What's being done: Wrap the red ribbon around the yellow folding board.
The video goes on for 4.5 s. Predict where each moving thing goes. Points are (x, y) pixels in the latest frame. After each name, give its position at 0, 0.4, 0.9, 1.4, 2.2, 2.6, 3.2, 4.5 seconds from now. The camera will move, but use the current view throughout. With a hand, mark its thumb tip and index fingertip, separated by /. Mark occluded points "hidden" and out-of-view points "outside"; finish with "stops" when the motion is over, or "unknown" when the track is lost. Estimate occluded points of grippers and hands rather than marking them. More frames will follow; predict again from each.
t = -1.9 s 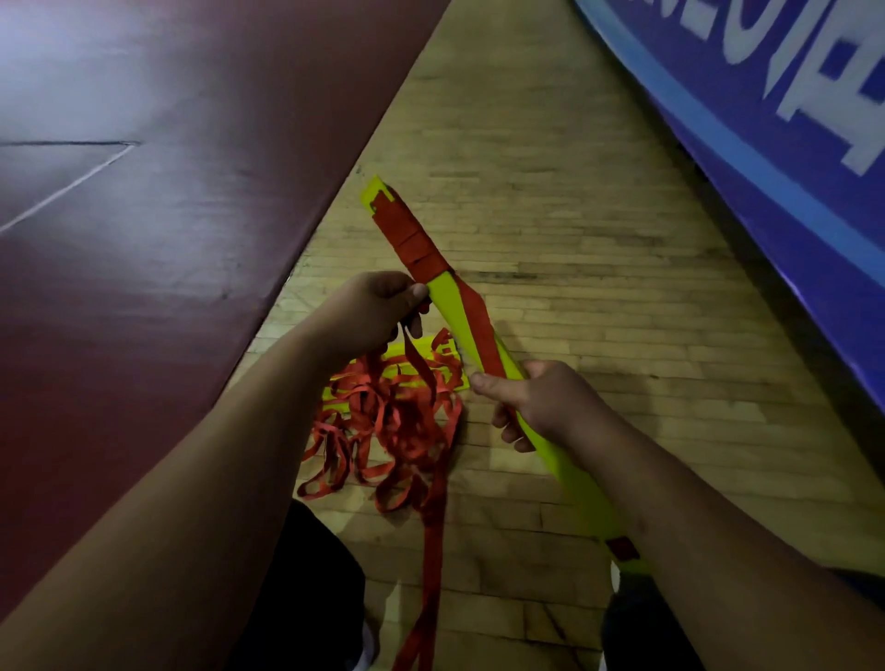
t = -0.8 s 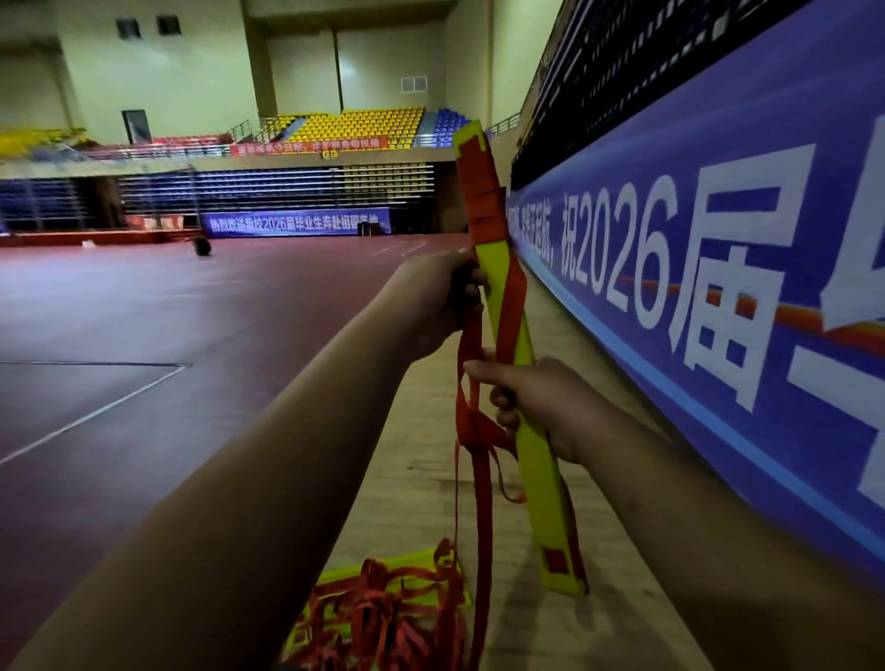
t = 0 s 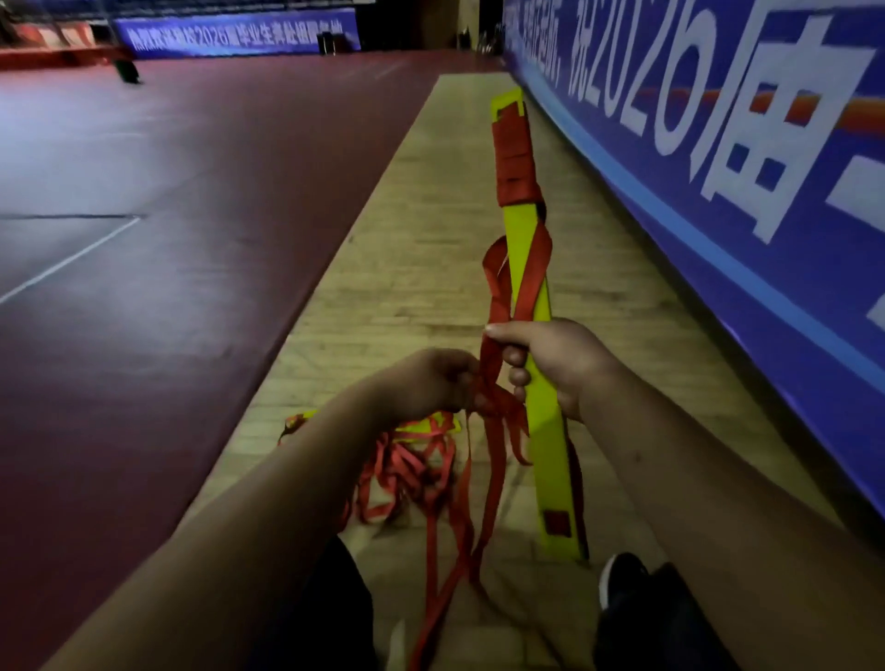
yellow folding board: (534, 318) (528, 367) (521, 353) (542, 351) (509, 399) (506, 399) (495, 403) (449, 422)
red ribbon: (491, 394) (457, 402) (439, 382) (470, 418) (450, 415) (448, 421) (463, 418) (481, 422)
left hand: (476, 408)/(484, 388) (425, 406)/(440, 411) (381, 380)/(391, 377) (399, 381)/(403, 414) (456, 357)/(464, 355) (445, 345)/(455, 362) (434, 338)/(445, 344) (463, 353)/(467, 360)
right hand: (486, 335)/(501, 344) (496, 388)/(513, 408) (488, 375)/(498, 388) (510, 375)/(520, 388) (480, 403)/(481, 423) (497, 369)/(477, 430) (481, 382)/(480, 438) (482, 363)/(477, 373)

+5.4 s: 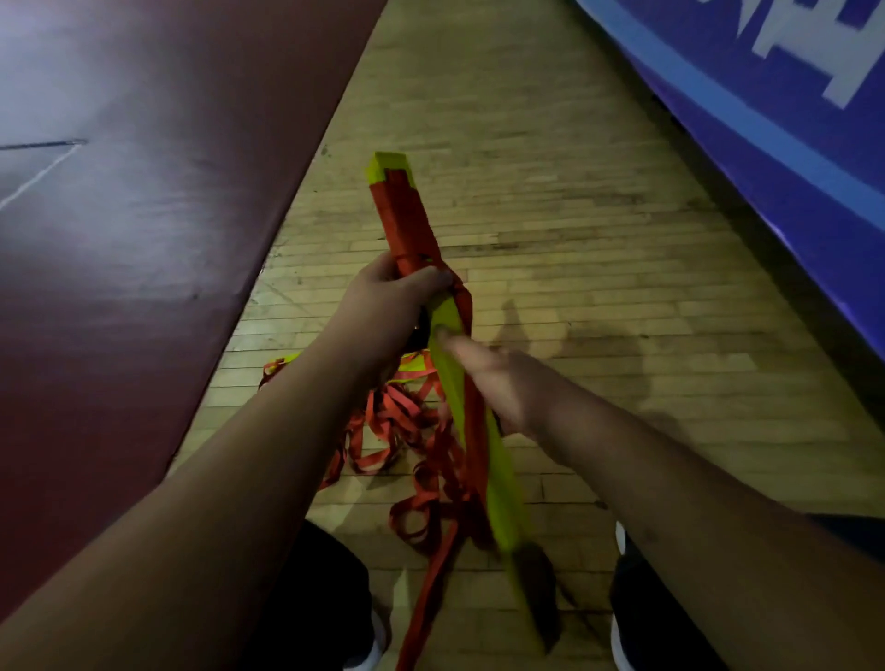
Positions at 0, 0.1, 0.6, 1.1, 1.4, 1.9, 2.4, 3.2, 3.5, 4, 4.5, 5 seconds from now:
yellow folding board: (456, 374) (456, 368) (512, 351) (517, 356) (511, 361) (507, 355) (506, 352) (493, 350) (484, 355) (482, 360) (488, 373) (481, 356)
red ribbon: (463, 429) (442, 423) (434, 371) (405, 384) (401, 393) (396, 395) (372, 403) (385, 397) (382, 406) (395, 388) (389, 413) (399, 376)
left hand: (447, 278)/(444, 271) (438, 272)/(429, 261) (417, 278)/(444, 281) (414, 275)/(430, 288) (444, 260)/(439, 289) (430, 237)/(438, 268) (426, 240)/(435, 284) (413, 242)/(430, 277) (420, 247)/(426, 295) (396, 231)/(408, 271) (433, 249)/(418, 312) (383, 216)/(390, 265)
right hand: (430, 323)/(438, 378) (416, 359)/(453, 352) (474, 331)/(462, 356) (496, 330)/(454, 373) (489, 334)/(446, 382) (488, 330)/(446, 377) (479, 330)/(481, 357) (462, 335)/(474, 350) (448, 350)/(453, 353) (446, 352)/(425, 391) (450, 362)/(466, 388) (476, 301)/(440, 400)

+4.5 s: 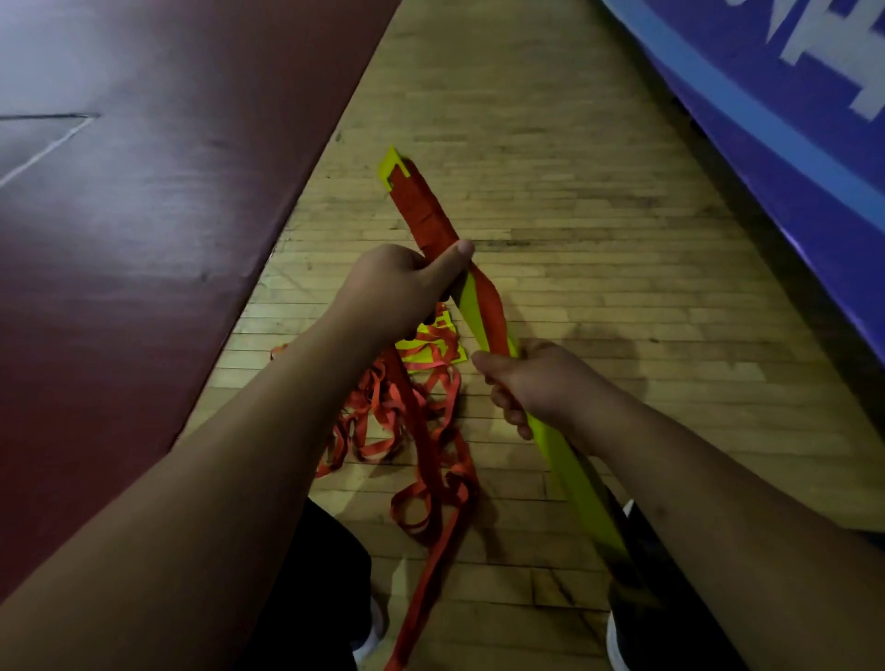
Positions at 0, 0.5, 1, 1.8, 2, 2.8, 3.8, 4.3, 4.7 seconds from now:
yellow folding board: (509, 367) (507, 349) (507, 356) (507, 365) (506, 355) (516, 346) (507, 359) (516, 354) (514, 364)
red ribbon: (408, 401) (422, 364) (401, 381) (407, 397) (414, 387) (427, 365) (431, 370) (424, 369) (409, 383)
left hand: (463, 239)/(442, 301) (415, 201)/(419, 252) (414, 220)/(417, 269) (448, 246)/(435, 302) (440, 237)/(439, 294) (430, 215)/(437, 263) (449, 214)/(447, 268) (436, 213)/(437, 273) (439, 241)/(432, 291)
right hand: (471, 353)/(485, 381) (506, 292)/(462, 391) (474, 365)/(470, 395) (481, 370)/(502, 404) (473, 352)/(502, 391) (495, 325)/(466, 373) (506, 292)/(471, 388) (494, 331)/(456, 372) (477, 344)/(460, 383)

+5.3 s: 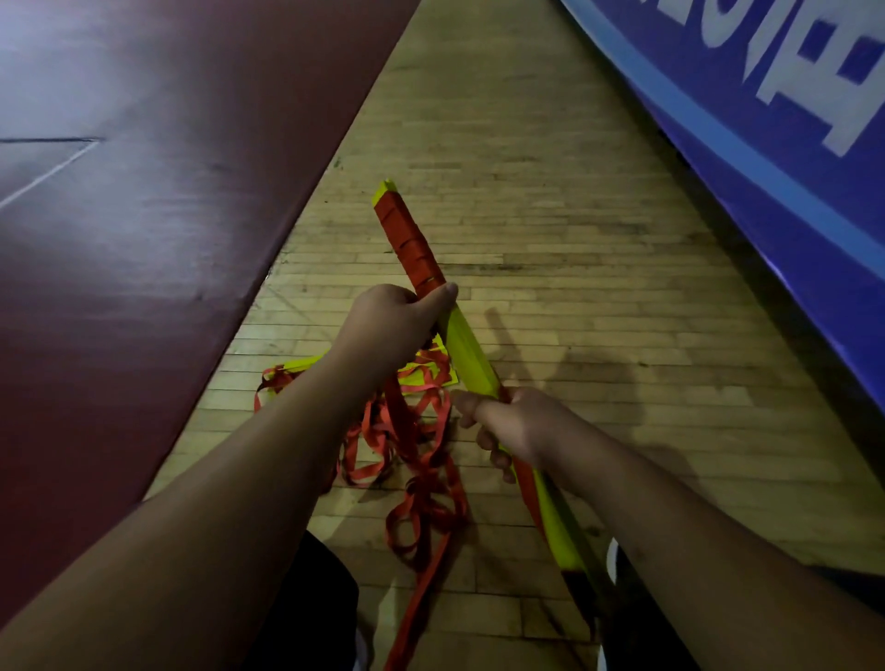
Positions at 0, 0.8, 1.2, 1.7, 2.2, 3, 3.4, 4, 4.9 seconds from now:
yellow folding board: (487, 394) (491, 371) (489, 381) (487, 375) (495, 371) (493, 393) (495, 389) (501, 389) (488, 385)
red ribbon: (400, 418) (397, 404) (401, 409) (410, 397) (426, 394) (412, 420) (423, 400) (413, 409) (414, 417)
left hand: (451, 280)/(433, 332) (431, 256)/(439, 302) (454, 282)/(440, 336) (455, 266)/(447, 311) (452, 264)/(444, 318) (478, 303)/(448, 358) (455, 272)/(455, 324) (461, 292)/(445, 339) (479, 302)/(452, 350)
right hand: (447, 384)/(463, 426) (467, 360)/(445, 405) (459, 383)/(478, 425) (469, 339)/(463, 415) (473, 352)/(442, 397) (469, 400)/(479, 422) (489, 331)/(462, 394) (466, 358)/(450, 388) (465, 348)/(445, 398)

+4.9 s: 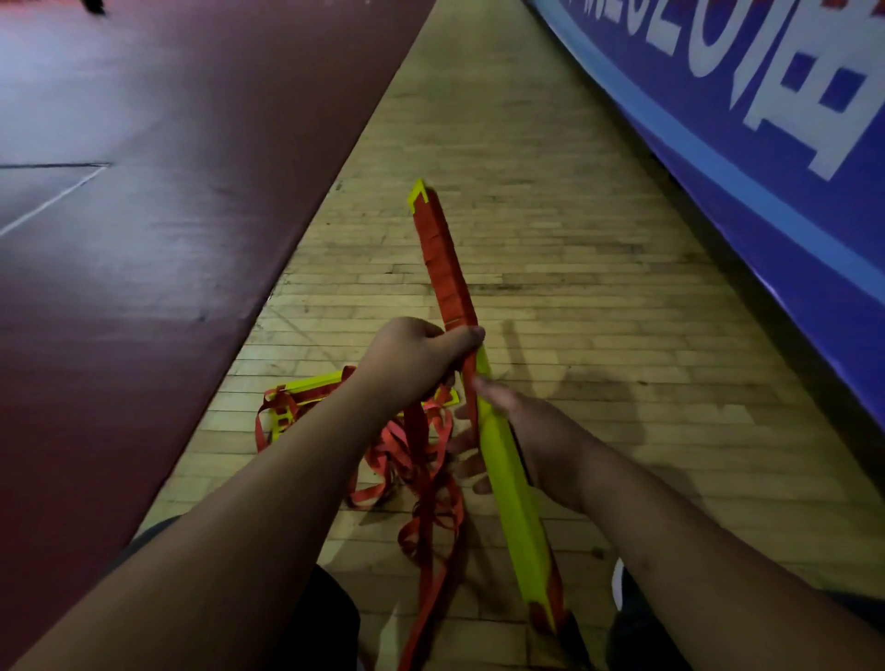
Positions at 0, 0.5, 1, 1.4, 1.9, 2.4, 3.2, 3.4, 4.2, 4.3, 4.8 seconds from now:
yellow folding board: (489, 408) (498, 395) (506, 402) (507, 406) (491, 404) (490, 378) (501, 397) (494, 392) (502, 425) (519, 430) (529, 439)
red ribbon: (418, 440) (447, 432) (427, 429) (423, 441) (411, 448) (447, 426) (423, 438) (417, 440) (435, 460) (442, 471) (450, 482)
left hand: (480, 327)/(454, 373) (484, 302)/(476, 360) (475, 317)/(458, 364) (488, 326)/(461, 381) (487, 336)/(457, 382) (472, 313)/(491, 344) (481, 322)/(461, 378) (481, 328)/(459, 378) (514, 389)/(491, 421) (526, 402)/(499, 430) (533, 404)/(497, 439)
right hand: (467, 372)/(448, 421) (494, 357)/(438, 395) (479, 374)/(461, 410) (469, 385)/(483, 411) (458, 412)/(464, 421) (473, 380)/(439, 422) (464, 389)/(466, 419) (460, 396)/(463, 411) (546, 306)/(487, 353) (567, 299)/(496, 342) (557, 321)/(537, 319)

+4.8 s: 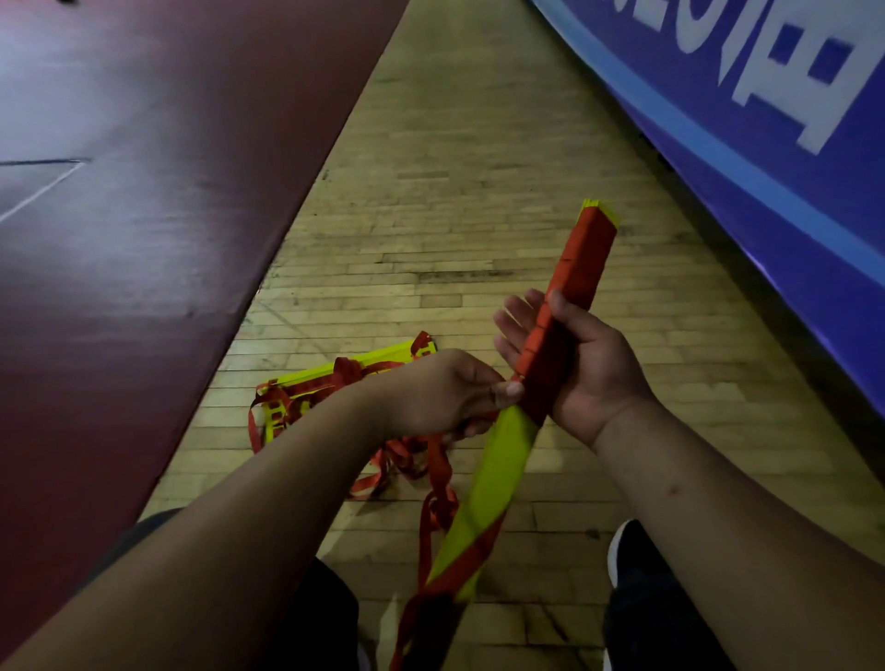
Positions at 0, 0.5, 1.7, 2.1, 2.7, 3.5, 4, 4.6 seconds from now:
yellow folding board: (517, 422) (510, 432) (534, 434) (515, 429) (521, 426) (526, 442) (516, 441) (516, 439)
red ribbon: (438, 468) (432, 477) (446, 477) (442, 486) stops
left hand: (520, 387)/(484, 423) (536, 422)/(483, 427) (533, 409)/(512, 441) (533, 428)/(486, 436) (529, 439)/(511, 450) (523, 429)/(493, 453) (529, 440)/(497, 447) (536, 440)/(506, 452)
right hand: (543, 302)/(523, 301) (541, 305)/(523, 313) (567, 280)/(547, 294) (542, 324)/(544, 306) (575, 275)/(515, 293) (550, 293)/(544, 298) (545, 298)/(546, 304) (582, 278)/(545, 290)

